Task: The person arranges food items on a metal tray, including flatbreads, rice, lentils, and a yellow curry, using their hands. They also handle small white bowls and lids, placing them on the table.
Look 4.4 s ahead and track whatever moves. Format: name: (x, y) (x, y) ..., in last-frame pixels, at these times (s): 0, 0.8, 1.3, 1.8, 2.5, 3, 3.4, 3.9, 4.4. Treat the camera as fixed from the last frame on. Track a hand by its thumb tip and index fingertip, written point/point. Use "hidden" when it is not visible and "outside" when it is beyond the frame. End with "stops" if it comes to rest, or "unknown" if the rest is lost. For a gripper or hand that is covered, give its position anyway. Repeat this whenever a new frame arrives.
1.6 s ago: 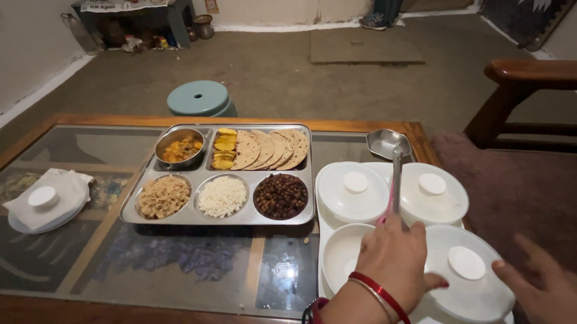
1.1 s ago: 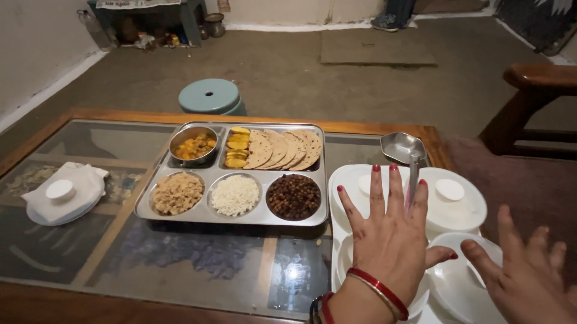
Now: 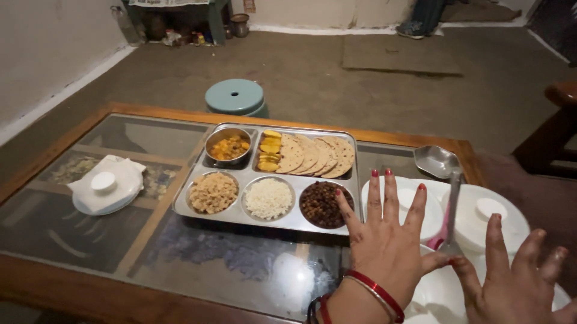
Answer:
left hand: (457, 260)/(420, 183) (313, 223)/(289, 166) (245, 210)/(222, 165) (215, 206)/(192, 163) (154, 205)/(125, 163) (110, 204)/(80, 168) (81, 201)/(46, 172) (67, 205)/(41, 181) (56, 208)/(39, 188)
right hand: (455, 257)/(497, 221) (341, 228)/(369, 184) (272, 215)/(296, 173) (246, 212)/(268, 170) (204, 212)/(216, 169) (150, 215)/(165, 170) (116, 218)/(135, 174) (76, 216)/(95, 174) (71, 212)/(87, 173)

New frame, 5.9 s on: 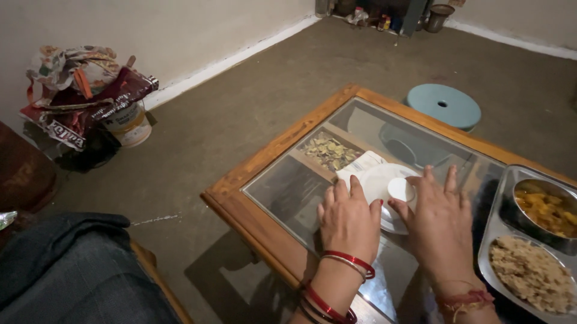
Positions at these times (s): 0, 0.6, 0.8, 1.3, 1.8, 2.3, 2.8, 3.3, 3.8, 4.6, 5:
translucent round lid with white knob: (396, 195) (455, 217) (484, 228) (566, 263) outside outside outside outside outside outside outside
left hand: (379, 201)/(350, 178) (432, 216)/(413, 192) (461, 228)/(443, 200) (540, 271)/(512, 220) outside outside outside outside outside outside outside
right hand: (391, 201)/(414, 178) (454, 226)/(482, 204) (487, 237)/(520, 214) (575, 278)/outside outside outside outside outside outside outside outside

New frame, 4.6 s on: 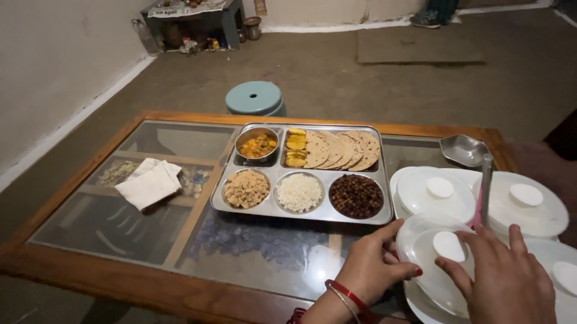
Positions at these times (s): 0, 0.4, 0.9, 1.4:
translucent round lid with white knob: (444, 258) (449, 263) (451, 266) (452, 268)
left hand: (418, 272)/(403, 222) (422, 281)/(407, 228) (423, 286)/(407, 230) (424, 257)/(410, 232)
right hand: (441, 262)/(467, 237) (443, 271)/(473, 246) (446, 275)/(475, 251) (447, 275)/(474, 252)

